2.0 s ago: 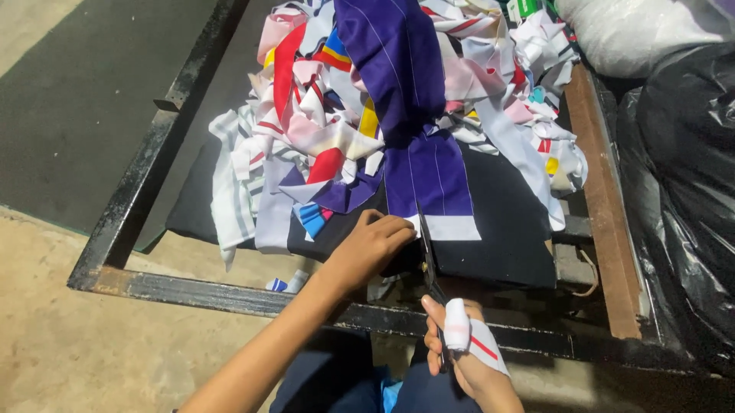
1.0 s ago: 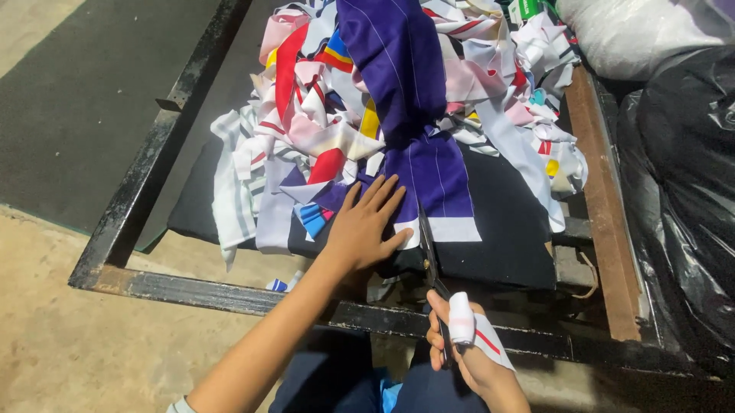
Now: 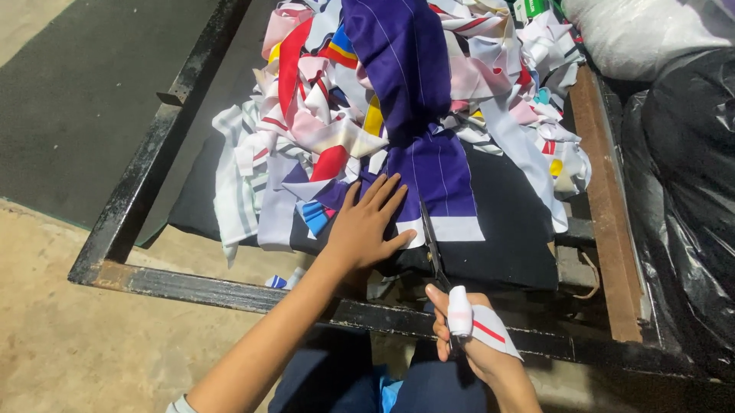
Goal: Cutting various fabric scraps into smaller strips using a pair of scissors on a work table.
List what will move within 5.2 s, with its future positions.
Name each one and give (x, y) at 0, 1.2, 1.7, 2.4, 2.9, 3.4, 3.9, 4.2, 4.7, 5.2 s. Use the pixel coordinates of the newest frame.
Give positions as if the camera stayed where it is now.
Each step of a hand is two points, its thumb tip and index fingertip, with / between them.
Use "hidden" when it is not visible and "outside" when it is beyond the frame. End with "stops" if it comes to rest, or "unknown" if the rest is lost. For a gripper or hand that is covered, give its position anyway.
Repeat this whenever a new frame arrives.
black metal scissors: (438, 266) (435, 253) (430, 251) (426, 246) (425, 242) (424, 238) (421, 231) (421, 225) (421, 222) (420, 219)
right hand: (425, 288)/(443, 327) (422, 271)/(439, 312) (414, 268)/(431, 305) (410, 259)/(425, 296) (408, 258)/(425, 292) (408, 251)/(418, 282) (403, 241)/(411, 275) (405, 238)/(413, 270) (404, 234)/(412, 266) (401, 229)/(410, 261)

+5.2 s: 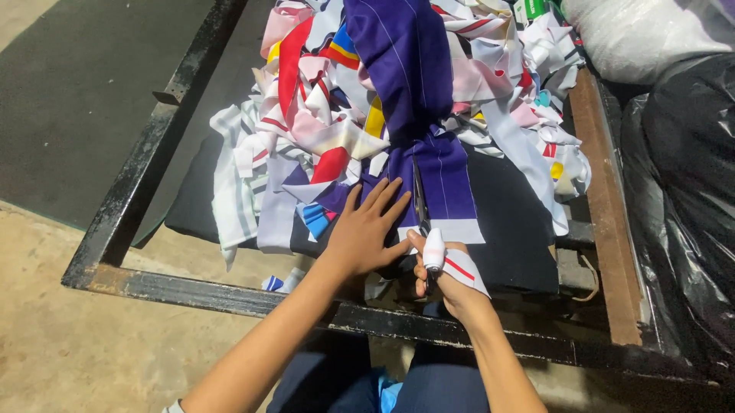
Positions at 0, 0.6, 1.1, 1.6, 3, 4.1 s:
black metal scissors: (424, 223) (420, 217) (436, 260) (568, 267) (484, 245) (481, 241)
left hand: (411, 243)/(409, 194) (412, 243)/(409, 195) (409, 244)/(403, 196) (539, 296)/(541, 253) (418, 216)/(425, 208) (420, 214)/(423, 210)
right hand: (405, 232)/(413, 265) (401, 221)/(408, 255) (442, 280)/(450, 321) (580, 319)/(552, 343) (505, 262)/(503, 281) (490, 259)/(508, 286)

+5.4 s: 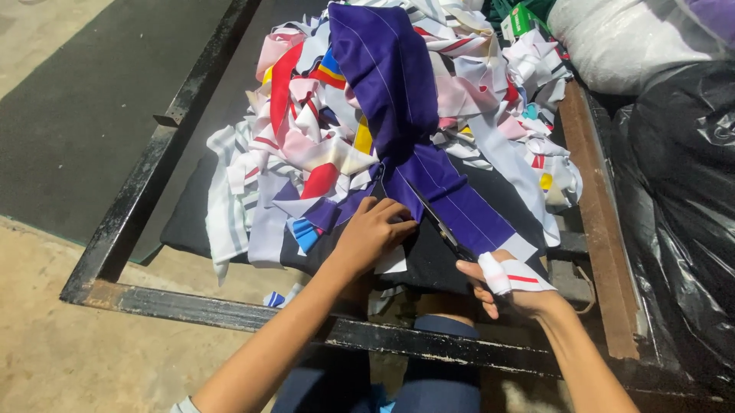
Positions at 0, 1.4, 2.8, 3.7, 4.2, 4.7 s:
black metal scissors: (455, 245) (444, 228) (542, 206) (528, 201) (528, 187) (547, 183)
left hand: (407, 231)/(411, 227) (410, 233)/(413, 231) (502, 255)/(511, 226) (341, 220)/(364, 210) (354, 229)/(359, 208) (406, 191)/(399, 162)
right hand: (457, 263)/(479, 290) (443, 248)/(470, 275) (522, 235)/(524, 253) (504, 222)/(507, 239) (510, 227)/(513, 235) (516, 219)/(524, 230)

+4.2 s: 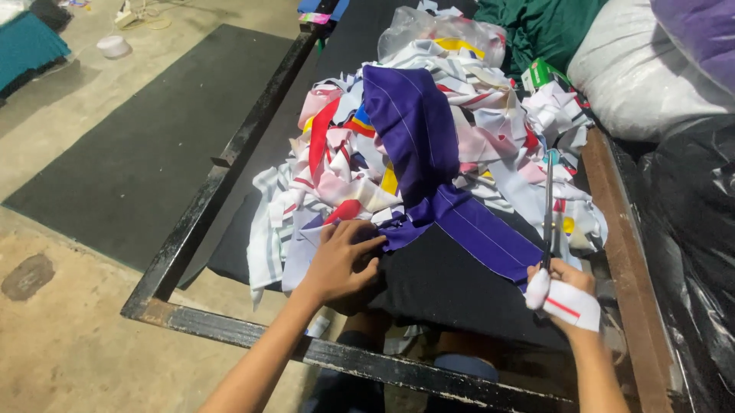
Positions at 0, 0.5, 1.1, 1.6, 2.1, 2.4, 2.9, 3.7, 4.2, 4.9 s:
black metal scissors: (548, 229) (566, 226) (549, 226) (550, 227) (563, 233) (560, 239) (554, 240) (515, 273) (529, 340) (501, 318)
left hand: (379, 264)/(384, 244) (428, 230)/(422, 203) (427, 240)/(420, 232) (440, 218)/(412, 208) (428, 245)/(423, 251) (438, 248)/(434, 230) (428, 264)/(432, 252) (455, 275)/(434, 224) (457, 271)/(423, 215) (459, 279)/(414, 214)
right hand: (532, 268)/(536, 276) (537, 261)/(545, 271) (518, 252)/(519, 270) (521, 251)/(522, 275) (535, 256)/(539, 275) (534, 258)/(537, 276) (546, 253)/(531, 259) (515, 316)/(532, 332) (555, 381)/(575, 394) (514, 355)/(552, 365)

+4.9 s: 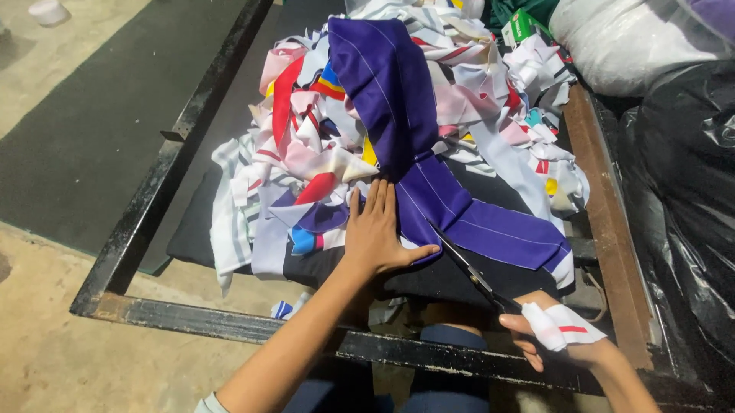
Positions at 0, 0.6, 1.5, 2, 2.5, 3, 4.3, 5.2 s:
black metal scissors: (482, 286) (479, 282) (476, 284) (476, 280) (482, 277) (473, 274) stops
right hand: (496, 323)/(533, 330) (492, 316)/(524, 326) (482, 316)/(519, 328) (486, 314)/(524, 324) (489, 312)/(528, 319) (482, 308)/(511, 318) (472, 309)/(510, 320) (456, 317)/(510, 321)

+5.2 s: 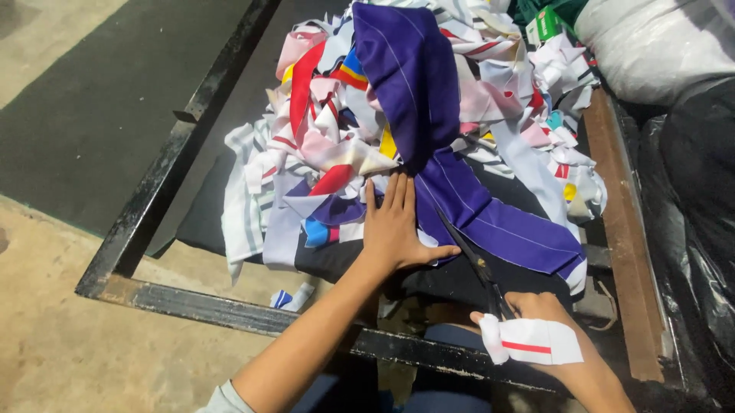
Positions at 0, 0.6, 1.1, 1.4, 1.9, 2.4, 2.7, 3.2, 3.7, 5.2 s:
black metal scissors: (486, 275) (491, 272) (489, 266) (492, 267) (482, 263) (480, 262) (480, 263) (477, 260) (476, 259) (463, 244)
right hand: (469, 318)/(525, 325) (479, 315)/(520, 304) (480, 313)/(530, 316) (498, 306)/(540, 315) (496, 297)/(510, 317) (495, 296)/(515, 319) (495, 294)/(520, 313) (488, 294)/(522, 308) (486, 294)/(520, 302) (467, 277)/(503, 293)

